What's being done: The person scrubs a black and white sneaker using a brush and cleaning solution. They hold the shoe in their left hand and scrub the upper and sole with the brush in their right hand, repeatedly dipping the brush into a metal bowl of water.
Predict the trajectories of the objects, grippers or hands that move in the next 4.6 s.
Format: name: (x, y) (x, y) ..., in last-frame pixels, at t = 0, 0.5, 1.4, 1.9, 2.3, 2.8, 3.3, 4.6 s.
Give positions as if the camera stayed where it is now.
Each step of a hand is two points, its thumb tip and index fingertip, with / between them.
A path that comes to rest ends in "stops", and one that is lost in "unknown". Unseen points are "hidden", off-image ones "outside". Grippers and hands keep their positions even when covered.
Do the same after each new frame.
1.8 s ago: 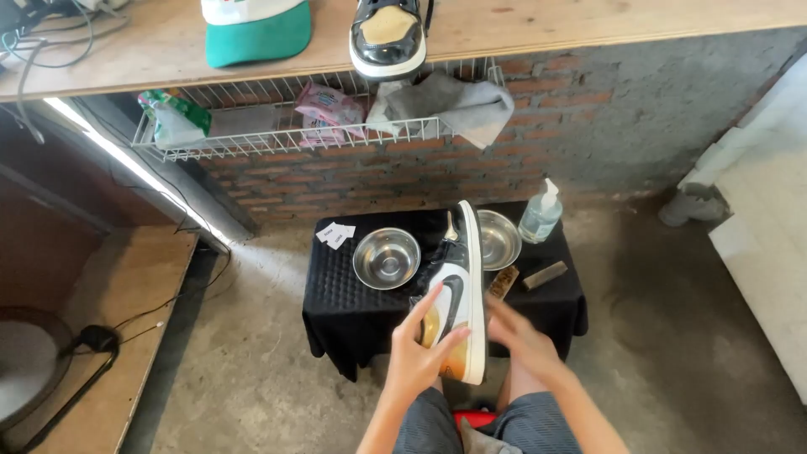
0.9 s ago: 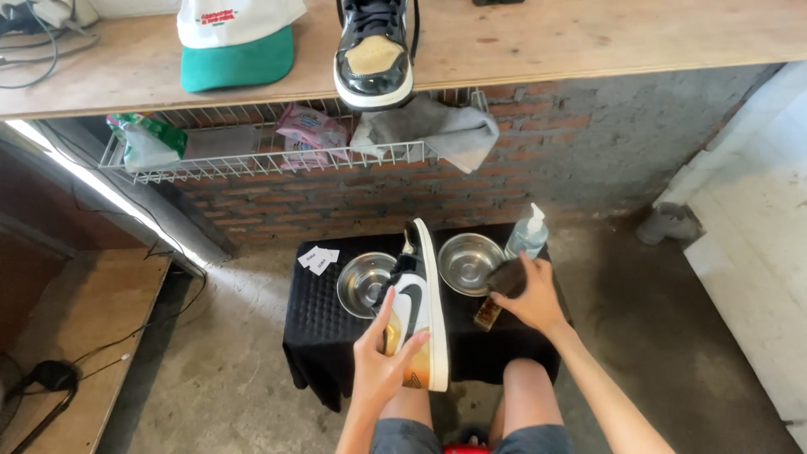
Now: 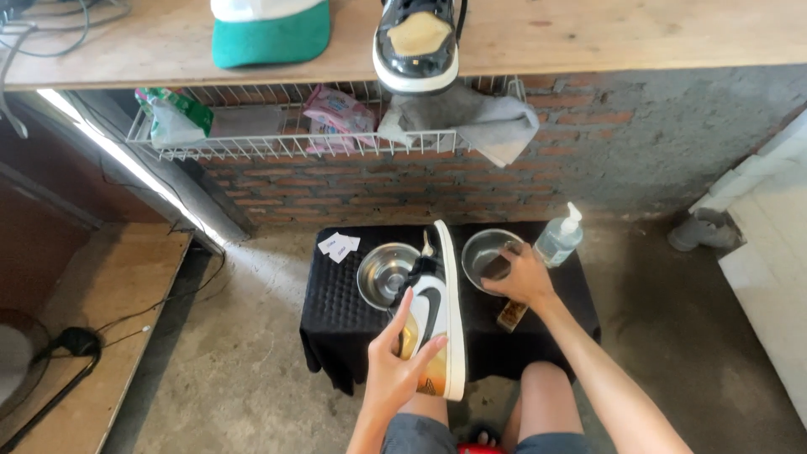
black, white and gold sneaker: (432, 311) (432, 304) (437, 301) (460, 296) (475, 301) (464, 299) (475, 308) (471, 311)
gray-brown scrub brush: (499, 264) (498, 264) (508, 263) (514, 370) (516, 377) (512, 363) (520, 360) (512, 351)
left hand: (444, 340)/(409, 288) (442, 333)/(406, 282) (446, 330)/(410, 278) (473, 316)/(443, 269) (494, 318)/(462, 269) (485, 313)/(452, 271) (486, 321)/(454, 276) (475, 341)/(455, 294)
right hand: (482, 282)/(501, 248) (478, 277)/(503, 246) (493, 272)/(513, 238) (509, 414)/(513, 352) (519, 425)/(528, 330) (506, 404)/(508, 335) (509, 399)/(514, 327) (504, 386)/(497, 303)

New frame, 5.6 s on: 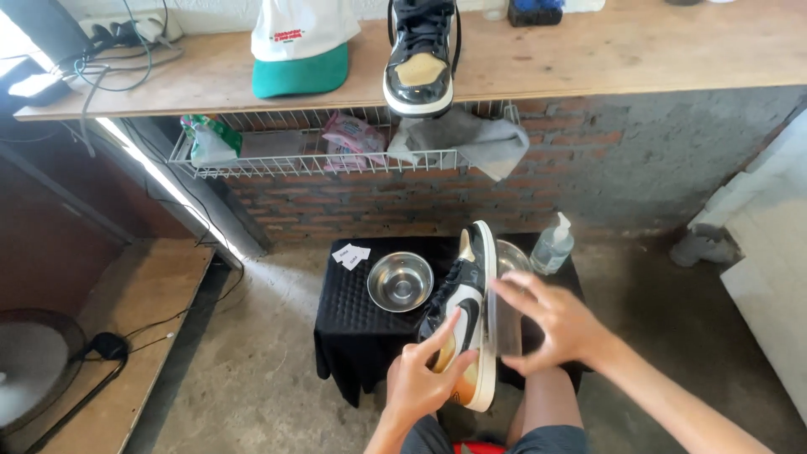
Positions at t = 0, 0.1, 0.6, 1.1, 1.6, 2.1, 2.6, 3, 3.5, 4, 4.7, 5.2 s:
black, white and gold sneaker: (465, 315) (467, 318) (468, 328) (466, 323) (459, 292) (461, 290) (461, 286) (462, 286) (463, 286) (471, 292) (475, 318) (476, 332)
gray-brown scrub brush: (504, 322) (512, 281) (505, 323) (507, 292) (497, 366) (494, 383) (507, 349) (494, 370) (514, 339) (511, 350) (520, 297) (519, 308)
left hand: (471, 354)/(461, 310) (475, 356)/(464, 314) (474, 362)/(462, 317) (472, 355)/(461, 314) (475, 319)/(463, 283) (470, 290)/(449, 265) (465, 281)/(442, 258) (467, 278)/(444, 255) (470, 285)/(446, 258) (486, 331)/(479, 296) (481, 358)/(472, 320) (484, 373)/(480, 335)
right hand: (502, 362)/(490, 283) (507, 316)/(506, 235) (503, 363)/(490, 284) (503, 334)/(500, 253) (495, 406)/(483, 321) (499, 423)/(479, 371) (503, 387)/(519, 336) (495, 378)/(484, 374) (503, 379)/(519, 309) (502, 394)/(490, 308) (511, 339)/(517, 259) (517, 346)/(503, 271)

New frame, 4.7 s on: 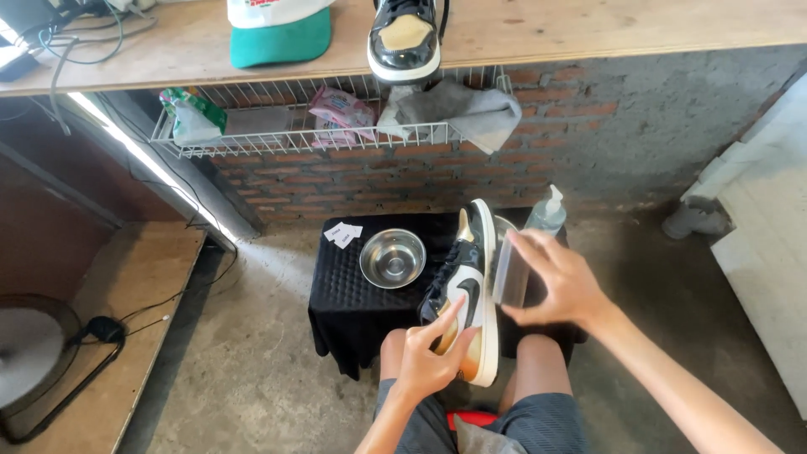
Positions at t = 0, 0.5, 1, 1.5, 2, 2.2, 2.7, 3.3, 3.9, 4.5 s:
gray-brown scrub brush: (511, 271) (510, 282) (506, 315) (517, 237) (500, 304) (507, 265) (498, 256) (492, 290) (502, 308) (507, 329)
left hand: (471, 332)/(463, 294) (474, 346)/(470, 309) (468, 344)/(461, 305) (470, 347)/(466, 313) (469, 347)/(466, 314) (465, 347)/(461, 313) (463, 338)/(460, 310) (462, 340)/(459, 312) (469, 346)/(468, 316) (473, 338)/(472, 309)
right hand: (502, 313)/(508, 233) (507, 319)/(493, 245) (502, 353)/(488, 274) (513, 278)/(515, 200) (506, 331)/(480, 253) (505, 314)/(491, 235) (500, 295)/(478, 214) (498, 329)/(462, 251) (509, 338)/(477, 260) (508, 375)/(481, 288)

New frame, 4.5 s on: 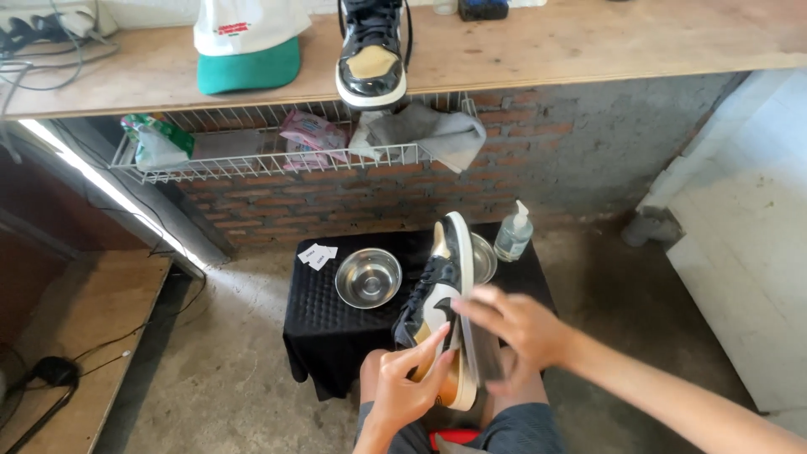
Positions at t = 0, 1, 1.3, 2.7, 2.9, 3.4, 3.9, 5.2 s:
black, white and gold sneaker: (438, 310) (433, 284) (426, 284) (417, 280) (419, 278) (440, 306) (440, 315) (445, 332)
gray-brown scrub brush: (480, 344) (474, 406) (467, 397) (470, 364) (464, 380) (482, 290) (480, 312) (484, 328)
left hand: (449, 355)/(446, 326) (444, 331)/(442, 304) (437, 318)/(434, 288) (428, 301)/(416, 267) (433, 303)/(420, 268) (450, 346)/(444, 312) (447, 354)/(444, 318) (450, 370)/(446, 341)
right hand: (483, 390)/(454, 305) (487, 453)/(448, 379) (468, 434)/(440, 375) (474, 391)/(461, 372) (467, 403)/(451, 381) (474, 328)/(469, 256) (473, 350)/(464, 277) (483, 365)/(461, 292)

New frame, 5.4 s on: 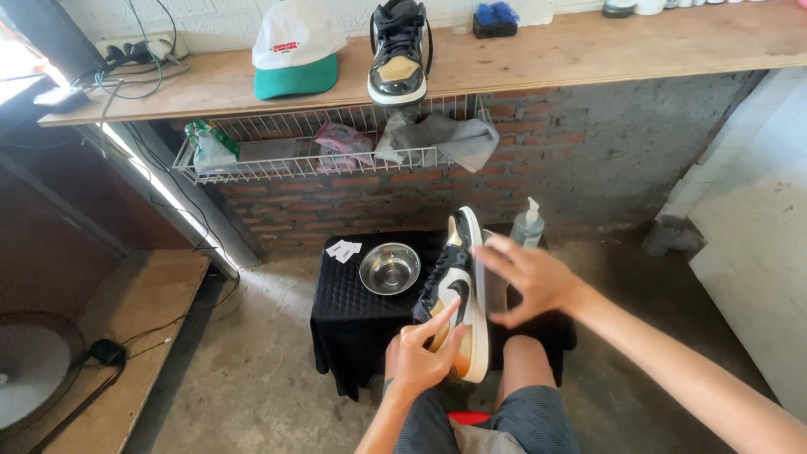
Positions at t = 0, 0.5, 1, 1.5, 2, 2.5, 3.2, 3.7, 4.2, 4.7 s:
black, white and gold sneaker: (455, 294) (453, 293) (453, 305) (448, 319) (452, 330) (444, 332) (440, 336) (440, 339) (437, 326) (439, 328)
gray-brown scrub brush: (493, 281) (492, 268) (503, 273) (497, 306) (499, 322) (493, 328) (473, 351) (477, 307) (470, 345) (480, 319)
left hand: (460, 330)/(459, 302) (461, 328)/(460, 300) (458, 339)/(454, 313) (454, 363)/(438, 317) (449, 381)/(423, 322) (467, 276)/(450, 232) (465, 288)/(460, 250) (467, 286)/(459, 247) (467, 277)/(459, 237) (470, 276)/(464, 241)
right hand: (490, 316)/(475, 244) (490, 303)/(471, 235) (525, 262)/(497, 263) (470, 302)/(461, 291) (475, 317)/(469, 307) (469, 322)/(483, 312) (456, 380)/(474, 317) (463, 340)/(471, 281) (465, 370)/(446, 323) (474, 350)/(464, 297)

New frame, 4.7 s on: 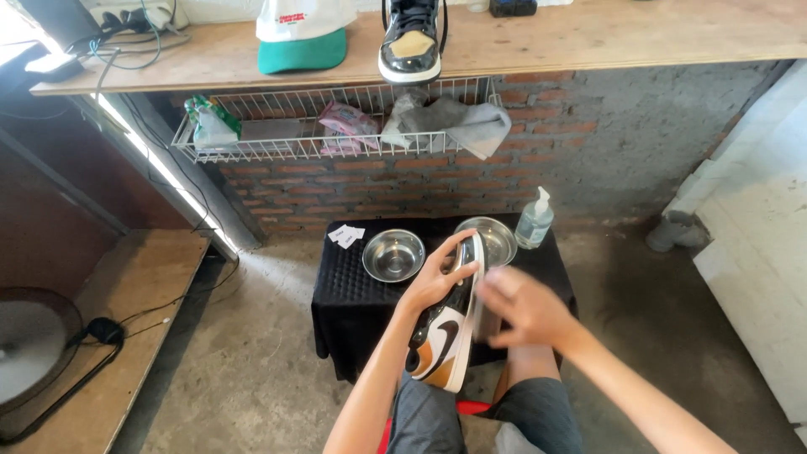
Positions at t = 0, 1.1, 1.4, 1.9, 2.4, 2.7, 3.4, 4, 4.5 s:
gray-brown scrub brush: (488, 310) (505, 277) (505, 277) (498, 312) (509, 260) (508, 270) (501, 276) (493, 300) (491, 315)
left hand: (481, 266)/(475, 230) (488, 274)/(488, 239) (486, 275)/(486, 239) (483, 274)/(484, 238) (491, 279)/(486, 237) (483, 279)/(478, 238) (486, 276)/(479, 231) (480, 265)/(478, 222) (478, 254)/(471, 216)
right hand: (481, 341)/(473, 286) (488, 314)/(495, 243) (488, 311)/(494, 242) (494, 347)/(470, 289) (495, 296)/(488, 223) (496, 307)/(484, 238) (485, 313)/(471, 243) (476, 330)/(467, 270) (488, 343)/(474, 301)

